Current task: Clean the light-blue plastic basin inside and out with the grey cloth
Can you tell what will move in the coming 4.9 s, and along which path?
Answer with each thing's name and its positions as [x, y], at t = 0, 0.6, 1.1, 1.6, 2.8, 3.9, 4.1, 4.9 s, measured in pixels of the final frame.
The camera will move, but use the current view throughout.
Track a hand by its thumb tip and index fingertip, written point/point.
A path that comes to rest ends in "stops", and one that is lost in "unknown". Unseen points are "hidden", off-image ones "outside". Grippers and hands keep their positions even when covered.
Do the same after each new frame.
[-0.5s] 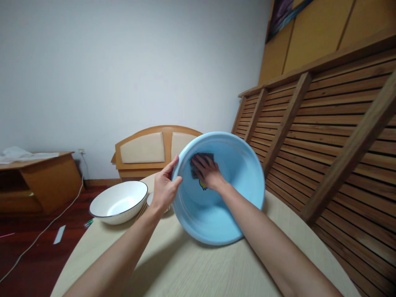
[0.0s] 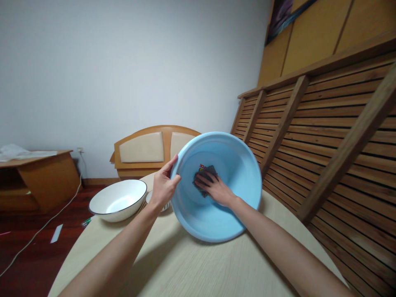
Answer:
light-blue plastic basin: [216, 186] [215, 185] [212, 191] [208, 189] [209, 189] [211, 191] [210, 190] [209, 188]
grey cloth: [205, 180] [200, 175] [202, 172] [196, 202] [203, 199] [207, 170] [212, 176] [197, 189]
left hand: [182, 174]/[177, 156] [178, 173]/[174, 155] [174, 170]/[169, 155] stops
right hand: [206, 189]/[195, 183] [199, 186]/[190, 176] [200, 178]/[195, 167] [201, 213]/[185, 203] [207, 210]/[191, 197] [202, 174]/[198, 163] [207, 182]/[200, 170] [200, 198]/[188, 187]

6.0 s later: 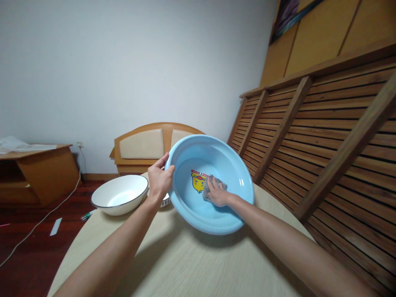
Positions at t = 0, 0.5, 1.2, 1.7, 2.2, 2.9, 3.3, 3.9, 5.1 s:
grey cloth: [213, 190] [205, 197] [215, 186] [206, 199] [186, 189] [204, 198] [201, 196] [196, 172] [191, 180]
right hand: [207, 195]/[204, 179] [201, 209]/[194, 190] [207, 193]/[209, 175] [208, 211]/[195, 196] [194, 201]/[175, 193] [212, 206]/[195, 211] [207, 203]/[194, 207] [200, 180]/[186, 173] [195, 186]/[183, 181]

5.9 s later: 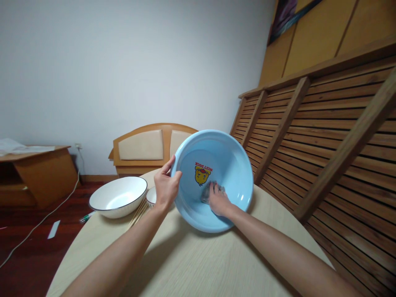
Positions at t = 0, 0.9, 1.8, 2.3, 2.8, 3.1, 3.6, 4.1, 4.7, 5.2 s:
light-blue plastic basin: [212, 181] [208, 176] [216, 166] [211, 187] [213, 193] stops
grey cloth: [210, 192] [208, 203] [257, 190] [255, 194] [254, 197] [253, 198] [253, 182] [226, 193] [220, 191] [225, 191]
left hand: [179, 171]/[173, 156] [176, 172]/[169, 158] [199, 202]/[212, 195] [210, 227]/[222, 224] [214, 235]/[228, 233] [214, 238]/[228, 235] [206, 233]/[210, 234] [203, 234]/[213, 234] [205, 233]/[214, 236] [201, 210]/[207, 206]
right hand: [210, 198]/[210, 183] [210, 210]/[202, 203] [263, 181]/[257, 181] unknown

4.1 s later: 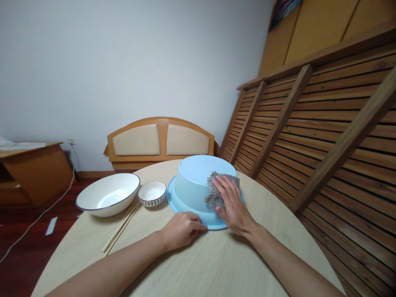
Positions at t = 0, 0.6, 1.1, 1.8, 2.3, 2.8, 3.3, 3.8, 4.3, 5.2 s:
grey cloth: [221, 190] [215, 187] [220, 188] [221, 186] [219, 189] [219, 186] [217, 187] [210, 201] [211, 199] [211, 198]
left hand: [198, 230]/[208, 231] [200, 230]/[209, 232] [195, 207]/[201, 203] [193, 189]/[197, 181] [187, 192]/[194, 181] [185, 189]/[191, 176] [190, 183]/[194, 175] [192, 186]/[193, 176] [189, 185]/[192, 177] [189, 188]/[192, 178]
right hand: [213, 205]/[212, 181] [206, 188]/[201, 179] [215, 195]/[211, 179] [216, 193]/[207, 185] [215, 196]/[206, 191] [214, 193]/[204, 187] [209, 198]/[199, 193] [206, 207]/[196, 200] [204, 207]/[194, 195] [208, 208]/[197, 195]

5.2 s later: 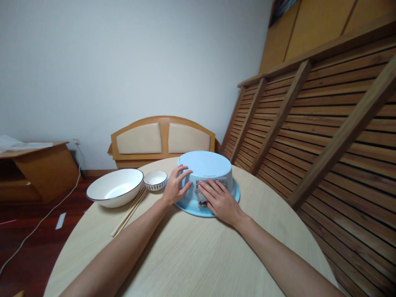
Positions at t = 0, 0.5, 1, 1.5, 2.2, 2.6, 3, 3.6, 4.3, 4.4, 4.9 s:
grey cloth: [210, 191] [208, 187] [216, 185] [220, 183] [209, 183] [209, 187] [214, 190] [216, 186] [222, 189] [221, 185] [210, 186]
right hand: [208, 199]/[198, 187] [205, 192]/[196, 180] [217, 191]/[206, 178] [222, 188]/[213, 173] [210, 188]/[207, 171] [212, 184]/[211, 169] [218, 182]/[217, 177] [212, 199]/[204, 192] [220, 191]/[217, 177] [219, 194]/[209, 182] [214, 194]/[206, 187]

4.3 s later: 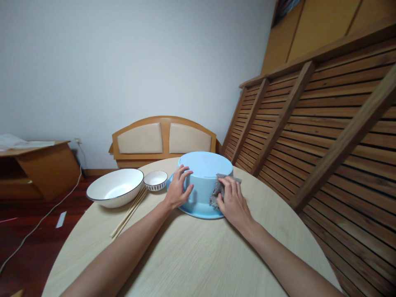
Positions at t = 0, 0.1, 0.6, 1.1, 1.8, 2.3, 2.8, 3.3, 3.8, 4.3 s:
grey cloth: [223, 191] [222, 186] [211, 187] [210, 190] [216, 194] [219, 196] [223, 196] [221, 195] [222, 188] [212, 183]
right hand: [221, 192]/[218, 179] [220, 195]/[210, 183] [215, 195]/[207, 188] [220, 196]/[206, 189] [223, 182]/[226, 180] [227, 183]/[225, 182] [227, 180]/[226, 182] [219, 189]/[225, 181] [221, 192]/[217, 181] [209, 188]/[198, 176]

